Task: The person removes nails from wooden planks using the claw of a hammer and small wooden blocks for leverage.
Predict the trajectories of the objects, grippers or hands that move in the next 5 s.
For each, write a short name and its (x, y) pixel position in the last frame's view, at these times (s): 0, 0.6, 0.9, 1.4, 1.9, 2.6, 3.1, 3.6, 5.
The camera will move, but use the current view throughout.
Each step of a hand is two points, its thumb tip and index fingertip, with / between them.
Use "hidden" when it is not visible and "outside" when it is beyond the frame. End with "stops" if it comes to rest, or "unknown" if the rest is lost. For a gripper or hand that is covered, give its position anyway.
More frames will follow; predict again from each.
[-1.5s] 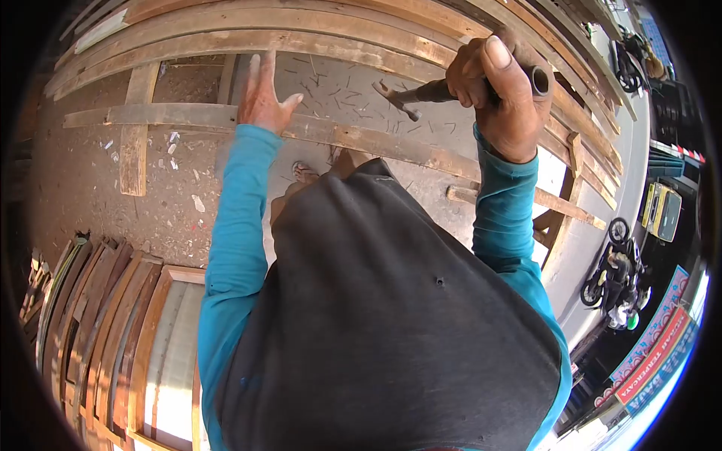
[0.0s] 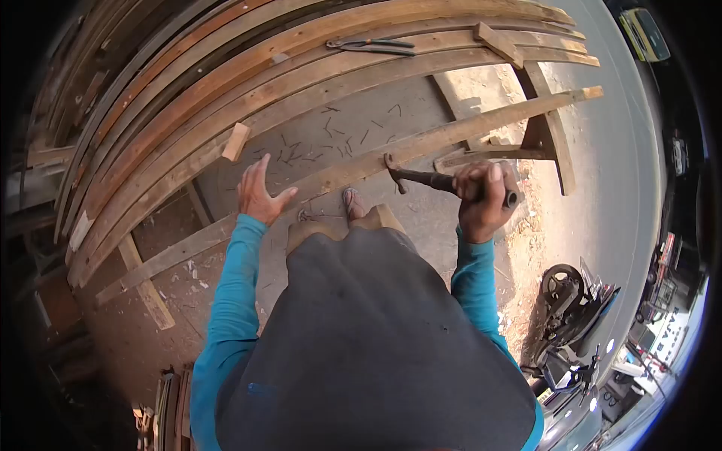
claw hammer: (438, 180) (363, 206) (347, 225) (323, 190) (325, 186) (287, 161) (222, 217) (219, 225) (269, 238)
long wooden plank: (333, 178) (254, 210) (278, 202) (272, 183) stops
small wooden block: (236, 142) (236, 142) (236, 142) (236, 142) (240, 136) (298, 183) (300, 185) (302, 178) (302, 179)
left hand: (279, 184)/(250, 150) (281, 202)/(287, 180) (258, 227)/(265, 203) (246, 201)/(242, 185) (241, 150)/(225, 136) (311, 194)/(290, 190) (309, 188)/(291, 192) (310, 176)/(296, 189) (313, 179)/(297, 191)
right hand: (490, 161)/(476, 179) (422, 164)/(415, 195) (434, 217)/(410, 241) (365, 157)/(359, 166) (350, 161)/(349, 173) (273, 118)/(299, 129) (160, 229)/(175, 218) (148, 244)/(169, 221) (214, 222)/(236, 200)

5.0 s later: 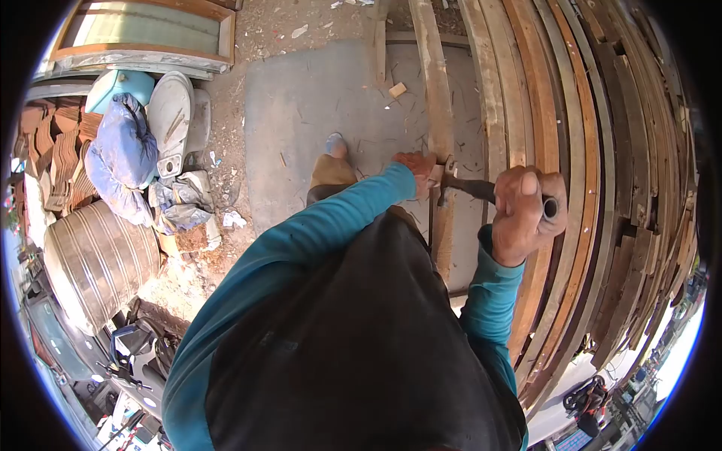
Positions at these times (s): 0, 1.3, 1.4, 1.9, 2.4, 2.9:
claw hammer: (483, 189) (496, 221) (496, 214) (493, 265) (482, 288) (418, 241)
small wooden block: (435, 174) (434, 185) (434, 185) (442, 185) (454, 168) (415, 140)
left hand: (432, 185)/(425, 163) (435, 196)/(430, 171) (434, 194)/(426, 172) (433, 200)/(427, 176) (460, 198)/(460, 186) (409, 166)/(409, 143)
right hand: (538, 162)/(534, 186) (524, 252)/(516, 264) (530, 240)/(517, 256) (541, 331)/(522, 331) (539, 358)/(518, 355) (441, 216)/(437, 246)

